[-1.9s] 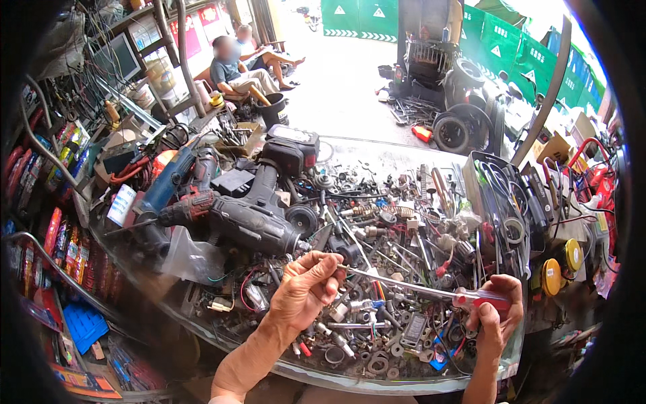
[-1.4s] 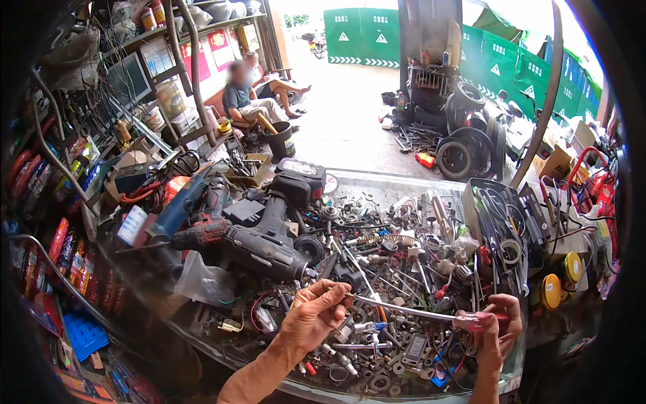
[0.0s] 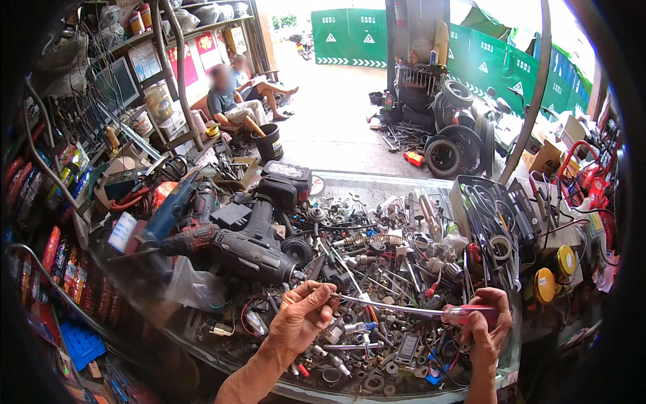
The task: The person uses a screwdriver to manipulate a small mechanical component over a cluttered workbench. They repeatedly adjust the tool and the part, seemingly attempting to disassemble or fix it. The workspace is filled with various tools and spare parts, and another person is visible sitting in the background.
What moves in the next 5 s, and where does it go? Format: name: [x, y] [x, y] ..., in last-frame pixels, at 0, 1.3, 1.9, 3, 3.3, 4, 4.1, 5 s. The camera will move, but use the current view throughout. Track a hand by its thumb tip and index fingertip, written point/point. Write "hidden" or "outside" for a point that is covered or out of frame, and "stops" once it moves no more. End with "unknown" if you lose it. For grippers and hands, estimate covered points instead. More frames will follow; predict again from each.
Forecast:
right hand: [479, 309]/[481, 297] [483, 310]/[484, 299] [483, 309]/[485, 296] [492, 302]/[483, 297] [495, 304]/[487, 293] [497, 308]/[491, 297] [496, 306]/[493, 301] [494, 301]/[485, 296]

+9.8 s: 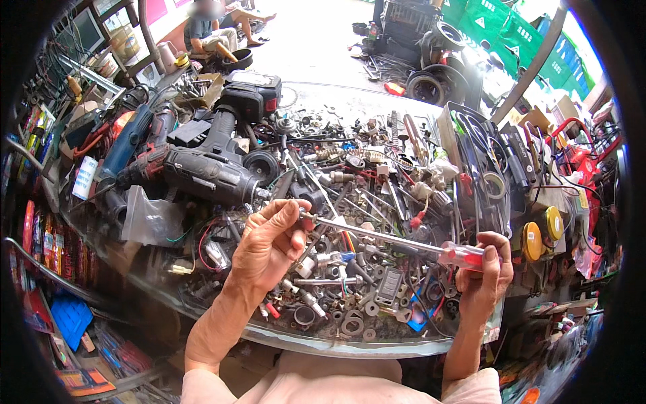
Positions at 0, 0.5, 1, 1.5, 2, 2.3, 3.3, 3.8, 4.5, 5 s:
small metal bolt with fitting: [306, 215] [315, 224] [317, 228] [314, 226] stops
left hand: [287, 205]/[304, 205] [297, 213]/[311, 214] stops
right hand: [493, 247]/[480, 238] [500, 251]/[490, 241] [495, 256]/[489, 249] [500, 255]/[492, 247] [503, 260]/[502, 243] [509, 257]/[495, 244] [500, 255]/[494, 243] [512, 252]/[497, 241] [511, 256]/[503, 229] [502, 257]/[498, 234]

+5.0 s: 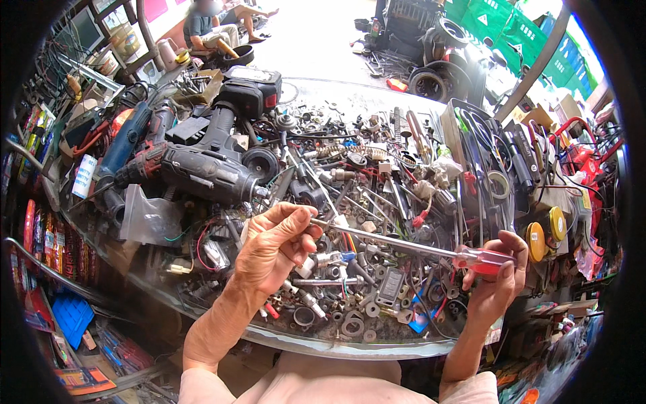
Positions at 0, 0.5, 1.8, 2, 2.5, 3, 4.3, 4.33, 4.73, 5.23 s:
right hand: [506, 259]/[502, 235] [511, 255]/[498, 235] [516, 256]/[500, 234] [508, 253]/[500, 236] [507, 252]/[500, 231] [508, 250]/[501, 228] [505, 250]/[497, 233] [505, 252]/[498, 231] [511, 245]/[497, 236] [508, 255]/[496, 233]

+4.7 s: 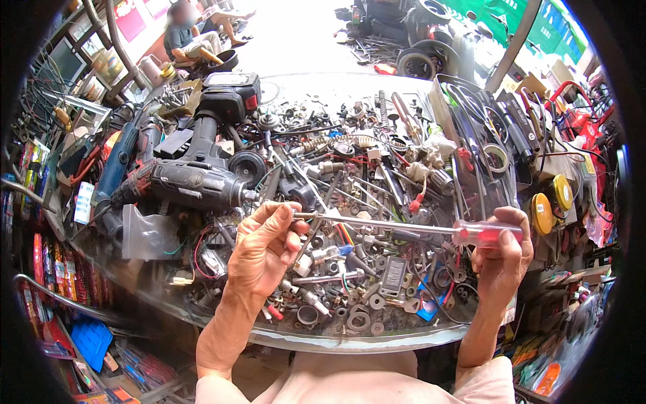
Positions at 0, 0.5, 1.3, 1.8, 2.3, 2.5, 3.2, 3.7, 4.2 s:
small metal bolt with fitting: [304, 214] [304, 215] [302, 216] [305, 217] [292, 217] [290, 215] [287, 216] [294, 219] [296, 218]
left hand: [278, 208]/[293, 205] [276, 207]/[292, 205] [274, 208]/[292, 207] [275, 208]/[293, 207] [266, 205]/[282, 204] [260, 202]/[280, 204] [257, 202]/[277, 203] [263, 204]/[285, 205] [267, 206]/[286, 207]
right hand: [514, 222]/[499, 212] [512, 232]/[498, 210] [507, 236]/[503, 210] [514, 229]/[503, 207] [498, 240]/[496, 207] [513, 222]/[493, 212] [497, 239]/[496, 213] [508, 242]/[496, 217] [510, 232]/[494, 213]

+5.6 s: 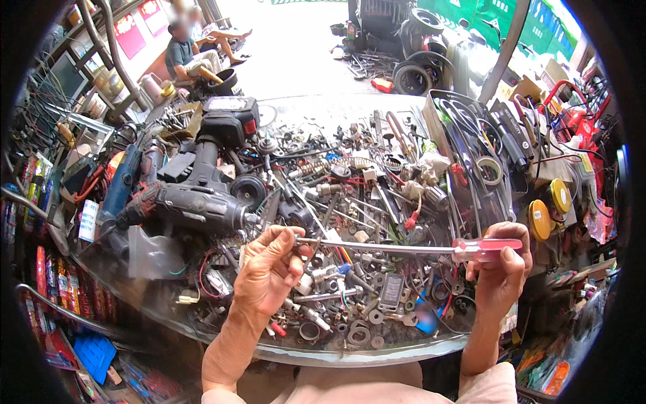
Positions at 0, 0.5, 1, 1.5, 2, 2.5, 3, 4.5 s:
long screwdriver with red translucent handle: [427, 249] [421, 252] [422, 252] [432, 246] [440, 232] [393, 225] [368, 235] [368, 235]
small metal bolt with fitting: [307, 239] [306, 243] [306, 244] [313, 241] [305, 231] [317, 238] [353, 270] [380, 297]
left hand: [281, 232]/[297, 230] [283, 236]/[297, 233] [282, 235]/[297, 232] [290, 238]/[301, 231] [289, 240]/[292, 227] [300, 250]/[307, 230] [338, 283]/[347, 264] [364, 300]/[368, 289]
right hand: [511, 248]/[500, 230] [517, 237]/[492, 233] [513, 239]/[494, 228] [513, 248]/[503, 230] [509, 250]/[505, 230] [420, 274]/[435, 267] [400, 286]/[415, 268] [390, 308]/[396, 290]

